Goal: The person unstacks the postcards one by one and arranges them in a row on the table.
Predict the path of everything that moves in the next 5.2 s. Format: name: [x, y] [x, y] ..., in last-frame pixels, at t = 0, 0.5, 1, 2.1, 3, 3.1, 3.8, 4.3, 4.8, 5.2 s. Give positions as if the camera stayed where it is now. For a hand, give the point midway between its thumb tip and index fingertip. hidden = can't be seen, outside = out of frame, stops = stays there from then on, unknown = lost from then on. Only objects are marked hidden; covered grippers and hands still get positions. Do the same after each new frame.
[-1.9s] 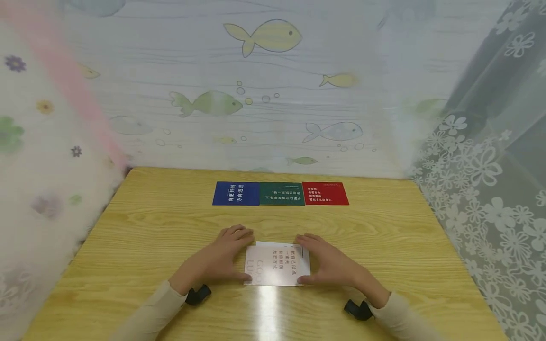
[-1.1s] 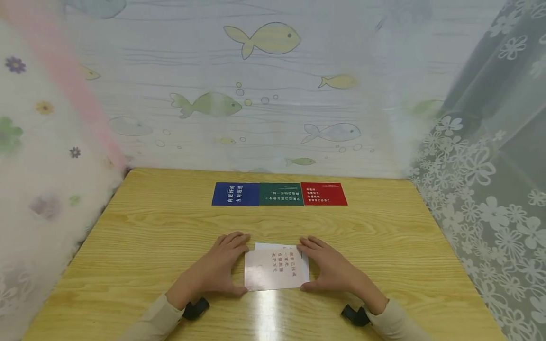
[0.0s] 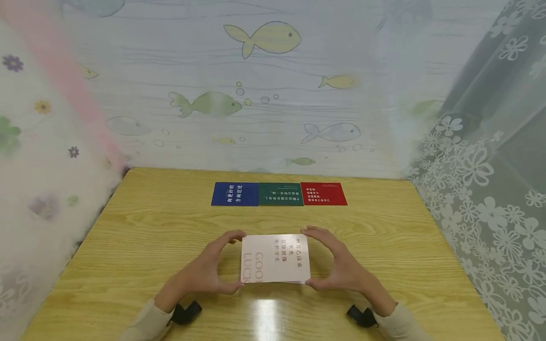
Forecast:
pink postcard: [276, 258] [274, 259] [267, 258] [251, 257] [228, 238] [224, 236] [211, 225] [202, 221] [196, 216] [192, 210]
left hand: [243, 260] [241, 260] [232, 259] [218, 259] [198, 242] [195, 239] [184, 228] [174, 223] [169, 217] [166, 210]
right hand: [301, 256] [302, 256] [295, 256] [279, 253] [255, 236] [252, 233] [237, 223] [227, 219] [221, 216] [216, 209]

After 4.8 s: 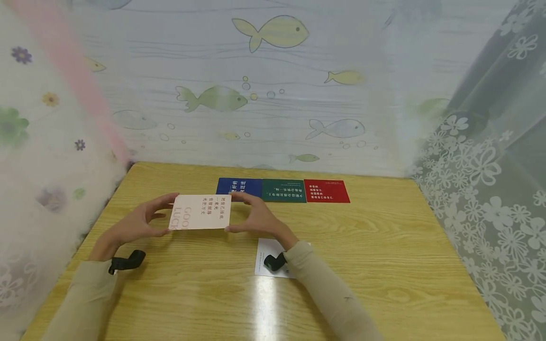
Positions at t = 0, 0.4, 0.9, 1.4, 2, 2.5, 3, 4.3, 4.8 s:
pink postcard: [200, 211] [196, 205] [195, 193] [193, 190] [191, 187] [192, 185] [191, 189] [192, 180] [192, 180]
left hand: [173, 211] [170, 205] [171, 191] [171, 190] [170, 187] [171, 185] [170, 186] [242, 233] [253, 248]
right hand: [225, 211] [220, 205] [217, 193] [213, 190] [211, 188] [211, 186] [211, 186] [269, 219] [296, 245]

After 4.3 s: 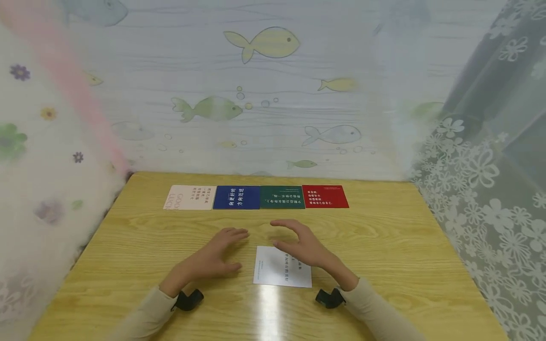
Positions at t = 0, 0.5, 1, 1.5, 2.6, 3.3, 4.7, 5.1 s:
white postcard: [282, 266] [282, 266] [282, 266] [285, 268] [290, 262] [295, 258] [326, 245] [333, 242]
left hand: [243, 249] [255, 264] [257, 264] [258, 267] [259, 264] [261, 254] [296, 244] [303, 240]
right hand: [269, 233] [299, 258] [306, 267] [306, 269] [313, 264] [322, 260] [350, 247] [356, 244]

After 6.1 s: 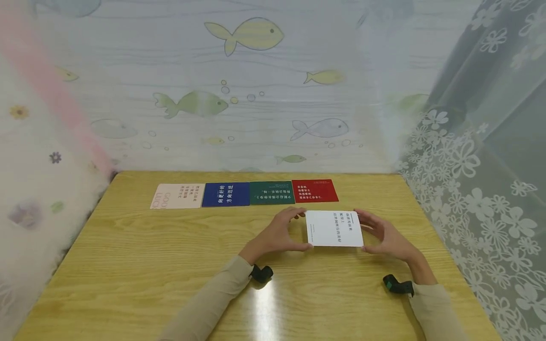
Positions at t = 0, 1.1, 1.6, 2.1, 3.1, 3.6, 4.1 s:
white postcard: [334, 228] [345, 206] [350, 203] [352, 196] [358, 193] stops
left hand: [307, 229] [321, 207] [327, 203] [330, 197] [336, 193] stops
right hand: [354, 229] [365, 208] [368, 204] [370, 196] [374, 192] stops

